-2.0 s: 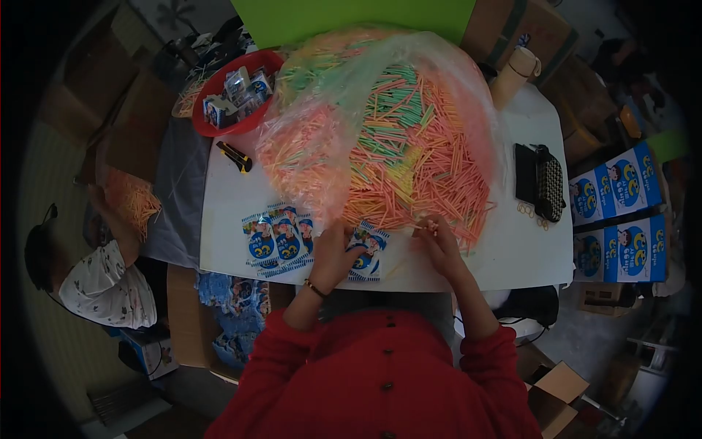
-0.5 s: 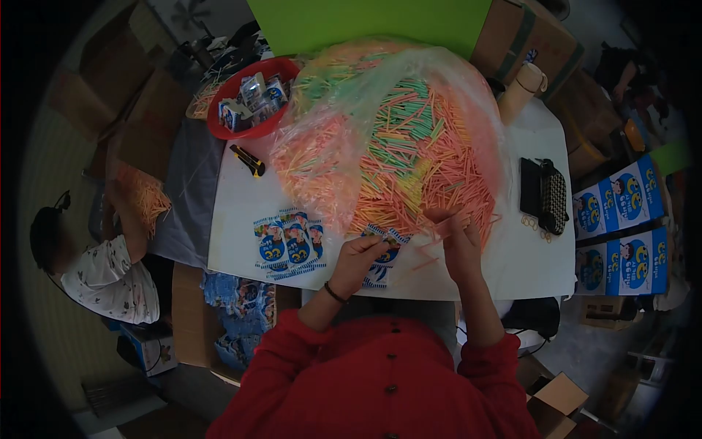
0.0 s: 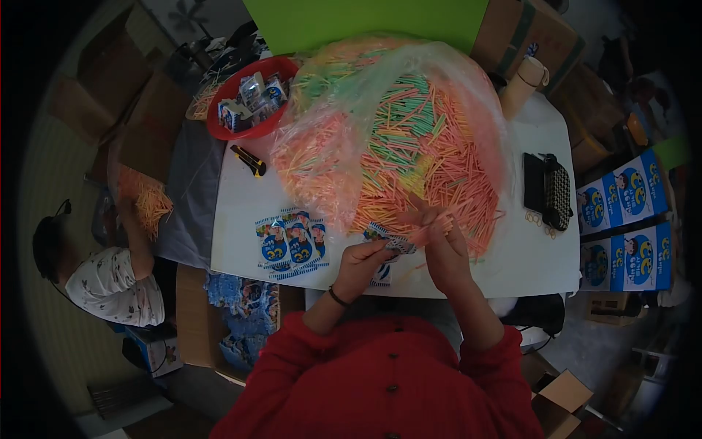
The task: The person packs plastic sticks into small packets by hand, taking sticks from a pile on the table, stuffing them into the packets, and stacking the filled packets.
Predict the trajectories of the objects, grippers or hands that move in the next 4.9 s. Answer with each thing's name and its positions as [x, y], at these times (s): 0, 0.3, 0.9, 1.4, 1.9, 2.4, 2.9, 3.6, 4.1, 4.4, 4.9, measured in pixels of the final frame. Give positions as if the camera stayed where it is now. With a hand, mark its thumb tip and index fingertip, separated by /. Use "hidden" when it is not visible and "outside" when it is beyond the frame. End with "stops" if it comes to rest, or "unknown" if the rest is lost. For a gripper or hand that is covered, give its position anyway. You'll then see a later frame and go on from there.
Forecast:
small blue and white packet: [389, 239] [380, 235] [369, 243] [307, 235] [314, 242] stops
small blue and white packet: hidden hidden hidden hidden [372, 250] [363, 243] [357, 231] [375, 243] [381, 237] [389, 240] [372, 227]
bunch of pink plastic sticks: [430, 227] [410, 230] hidden hidden hidden hidden hidden hidden hidden hidden hidden
bunch of pink plastic sticks: hidden hidden hidden hidden hidden [475, 195] [466, 203] [456, 201] [450, 215] [448, 212] [421, 223]
left hand: [387, 253]/[395, 242] [389, 248]/[396, 232] [372, 253]/[368, 230] [319, 232]/[304, 207] [377, 250]/[361, 238] [368, 239]/[357, 239] [359, 223]/[361, 216] [366, 235]/[378, 229] [371, 236]/[382, 230] [385, 242]/[387, 237] [376, 223]/[384, 219]
right hand: [434, 222]/[420, 220] [404, 238]/[397, 230] [478, 210]/[469, 210] [465, 241]/[465, 232] [470, 196]/[466, 184] [461, 201]/[459, 194] [466, 200]/[461, 199] [453, 210]/[451, 202] [454, 213]/[447, 207] [453, 210]/[443, 206] [421, 223]/[416, 222]

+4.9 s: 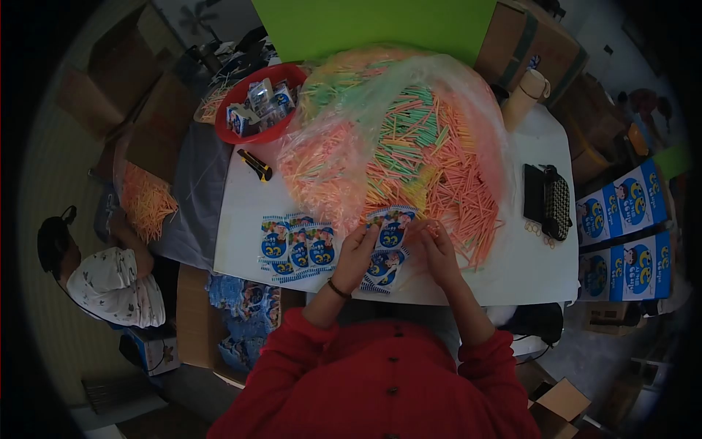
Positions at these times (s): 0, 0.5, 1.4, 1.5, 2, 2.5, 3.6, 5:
small blue and white packet: [375, 234] [384, 241] [342, 250] [316, 244] [312, 250] stops
small blue and white packet: [392, 228] [392, 228] [392, 228] [392, 228] [392, 228] [386, 229] [395, 243] [288, 244]
bunch of pink plastic sticks: [422, 230] [441, 225] hidden hidden hidden hidden hidden hidden
bunch of pink plastic sticks: hidden hidden hidden hidden hidden [466, 225] [429, 228] hidden
left hand: [379, 230]/[386, 226] [375, 245]/[381, 238] [347, 254]/[343, 232] [325, 246]/[318, 228] [385, 243]/[368, 234] [386, 231]/[379, 225] [395, 256]/[401, 244] [298, 250]/[281, 229]
right hand: [423, 230]/[417, 230] [452, 216]/[442, 214] [470, 231]/[469, 206] [495, 230]/[494, 214] [470, 230]/[461, 218] [458, 229]/[457, 219] [429, 232]/[422, 228] [475, 239]/[469, 225]

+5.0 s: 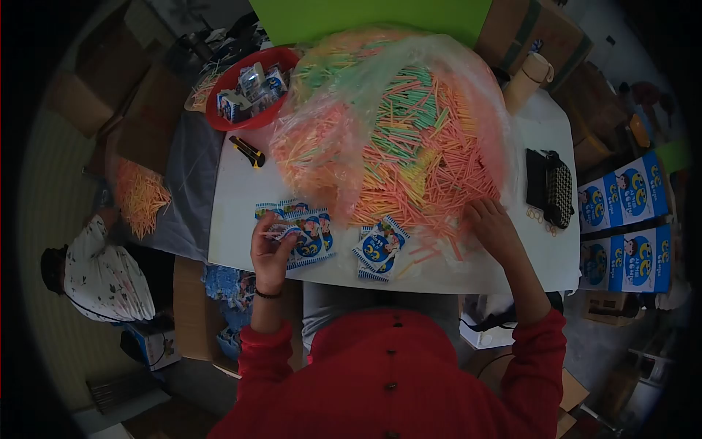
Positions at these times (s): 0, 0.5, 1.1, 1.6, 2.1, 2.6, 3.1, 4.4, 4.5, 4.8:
small blue and white packet: [281, 232] [285, 226] [298, 232] stops
small blue and white packet: [381, 245] [381, 245] [381, 245] [371, 231] [374, 228] [398, 238] [400, 244] [398, 232] stops
bunch of pink plastic sticks: hidden hidden [473, 198] [468, 205] [471, 205] [427, 222] [428, 225] hidden hidden hidden
left hand: [292, 238]/[273, 217] [290, 230]/[281, 213] [380, 242]/[368, 230] [360, 223]/[361, 207] [383, 229]/[388, 226] [400, 251]/[406, 238] [407, 251]/[412, 241] [407, 245]/[405, 219] stops
right hand: [477, 225]/[470, 210] [474, 208]/[477, 195] [466, 194]/[462, 187] [462, 205]/[459, 197] [475, 204]/[465, 201] [422, 225]/[414, 231] [444, 215]/[431, 222] [462, 226]/[459, 218] [463, 221]/[461, 215] [447, 218]/[452, 204]

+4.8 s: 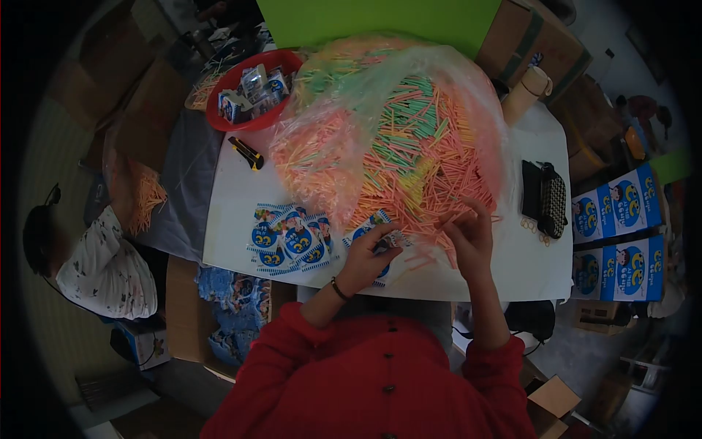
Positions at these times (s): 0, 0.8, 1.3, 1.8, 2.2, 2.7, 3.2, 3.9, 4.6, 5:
small blue and white packet: [392, 240] [377, 257] [299, 240] hidden hidden hidden hidden hidden hidden hidden
stack of blue and white packets: hidden hidden hidden [267, 246] [249, 263] [222, 267] [210, 261] [170, 259] [211, 256] [237, 254]
single pink plastic stick: [453, 221] [388, 252] hidden hidden hidden hidden hidden hidden hidden hidden
left hand: [400, 253]/[399, 227] [390, 263]/[389, 241] [314, 247]/[287, 213] [283, 239]/[279, 233] [282, 273]/[272, 239] [275, 270]/[256, 239] [263, 272]/[247, 236] [241, 266]/[208, 229] [267, 270]/[249, 239] [272, 263]/[257, 229]
right hand: [444, 227]/[450, 213] [399, 257]/[392, 244] [427, 241]/[425, 232] [305, 252]/[319, 227] [308, 267]/[308, 227] [283, 260]/[277, 216] [274, 255]/[269, 210] [244, 261]/[253, 206] [271, 269]/[268, 228] [285, 254]/[283, 222]

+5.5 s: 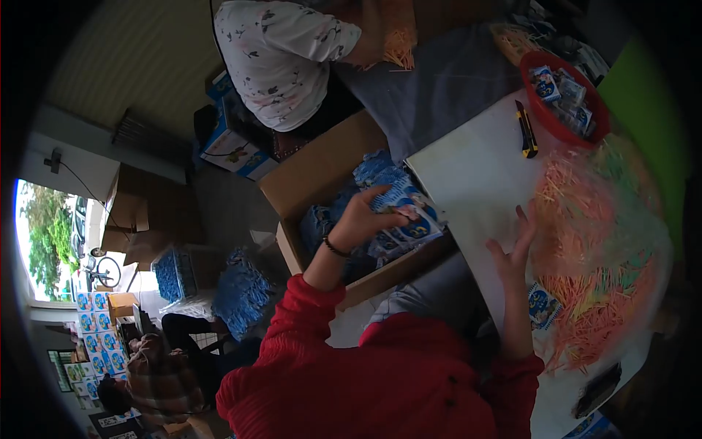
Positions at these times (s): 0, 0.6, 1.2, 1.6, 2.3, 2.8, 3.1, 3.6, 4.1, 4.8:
stack of blue and white packets: [408, 215] [424, 221] [457, 248] hidden hidden hidden hidden hidden hidden hidden
small blue and white packet: hidden hidden hidden [552, 315] [564, 309] [572, 301] [568, 311] [566, 319] [567, 328] [581, 336]
bunch of pink plastic sticks: hidden hidden hidden hidden hidden [613, 355] [588, 349] [584, 350] [589, 344] hidden
left hand: [405, 221]/[398, 196] [420, 220]/[418, 200] [418, 205]/[395, 161] [511, 272]/[520, 259] [555, 304]/[561, 297] [563, 291]/[576, 284] [565, 312]/[570, 308] [558, 323]/[559, 326] [559, 332]/[562, 333] [570, 339]/[581, 337]
right hand: [489, 239]/[532, 205] [490, 235]/[515, 205] [476, 314]/[489, 286] [521, 370]/[524, 365] [601, 358]/[611, 346] [608, 360]/[614, 352] [588, 347]/[590, 341] [590, 352]/[589, 340] [593, 347]/[592, 341] [600, 353]/[612, 331]

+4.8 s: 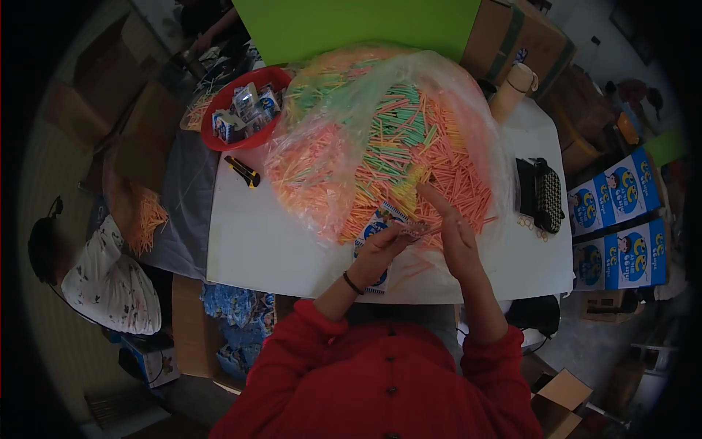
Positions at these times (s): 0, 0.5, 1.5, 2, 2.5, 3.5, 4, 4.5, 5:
small blue and white packet: [410, 230] [389, 255] [282, 256] stops
small blue and white packet: [380, 224] [380, 224] [380, 224] [380, 224] [381, 225] [394, 242] [394, 245] [398, 247] [394, 253]
bunch of pink plastic sticks: hidden hidden hidden hidden [442, 216] [424, 224] [422, 229] [422, 235] [410, 234]
left hand: [409, 242]/[418, 227] [393, 261]/[395, 251] [287, 251]/[280, 237] [384, 234]/[373, 217] [378, 224]/[376, 217] [396, 255]/[399, 243] [395, 255]/[399, 243] [396, 256]/[402, 244] [402, 260]/[411, 243]
right hand: [432, 220]/[420, 193] [420, 240]/[419, 222] [457, 235]/[452, 218] [440, 219]/[435, 207] [440, 219]/[436, 213] [428, 218]/[420, 219] [420, 228]/[414, 226] [440, 221]/[424, 224] [406, 239]/[402, 236]

